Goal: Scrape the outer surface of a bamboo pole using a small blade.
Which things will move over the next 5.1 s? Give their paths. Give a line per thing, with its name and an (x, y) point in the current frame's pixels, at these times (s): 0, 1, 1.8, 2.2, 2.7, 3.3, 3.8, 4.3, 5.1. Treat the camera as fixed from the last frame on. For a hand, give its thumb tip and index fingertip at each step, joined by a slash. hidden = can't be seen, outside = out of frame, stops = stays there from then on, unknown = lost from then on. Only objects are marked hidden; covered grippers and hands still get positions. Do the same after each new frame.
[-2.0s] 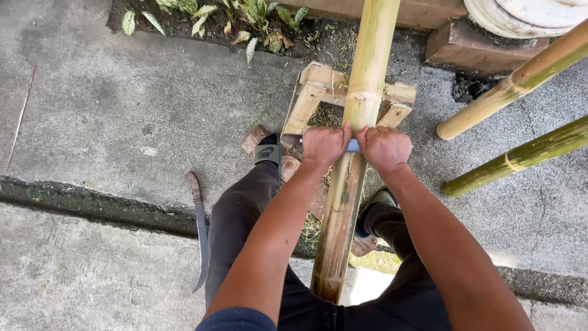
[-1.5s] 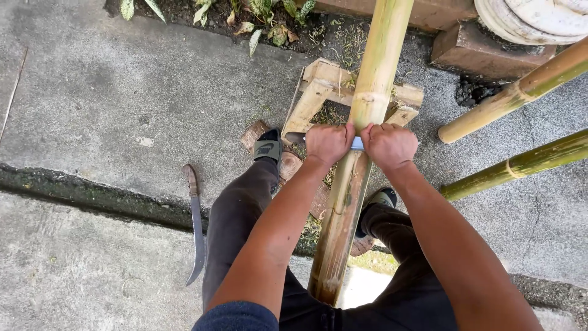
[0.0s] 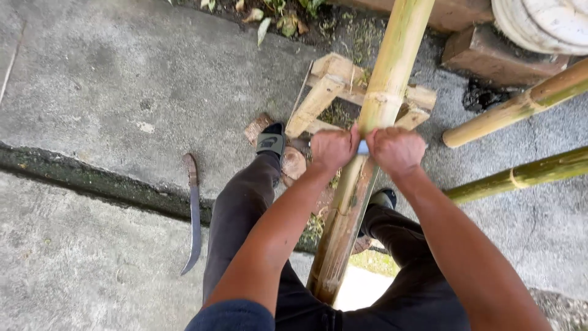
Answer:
small knife with dark handle: (360, 147) (354, 176) (340, 223) (356, 158) (350, 185) (347, 205) (328, 243) (349, 163) (339, 184)
left hand: (359, 127)/(347, 150) (354, 156)/(342, 176) (340, 204)/(325, 223) (357, 140)/(343, 159) (351, 165)/(337, 183) (346, 186)/(334, 200) (331, 223)/(316, 239) (347, 144)/(336, 160) (335, 164)/(327, 182)
right hand: (375, 129)/(386, 150) (371, 160)/(376, 173) (352, 209)/(359, 221) (374, 144)/(379, 157) (368, 170)/(372, 184) (363, 192)/(367, 204) (342, 231)/(351, 242) (362, 148)/(370, 160) (349, 168)/(360, 178)

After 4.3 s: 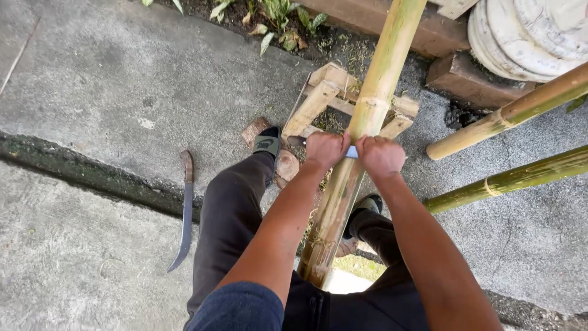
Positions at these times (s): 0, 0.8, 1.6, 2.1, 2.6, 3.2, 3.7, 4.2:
small knife with dark handle: (349, 151) (340, 169) (346, 165) (347, 168) (346, 170) (339, 184) (334, 197) (325, 223)
left hand: (348, 132)/(337, 149) (337, 150)/(328, 169) (345, 147)/(335, 165) (347, 147)/(335, 165) (346, 152)/(333, 171) (339, 167)/(327, 183) (332, 180)/(323, 196) (326, 206)/(315, 218)
right hand: (363, 136)/(369, 148) (350, 153)/(359, 164) (361, 150)/(366, 162) (363, 152)/(368, 164) (360, 154)/(368, 169) (354, 171)/(361, 182) (348, 184)/(354, 196) (340, 214)/(345, 224)

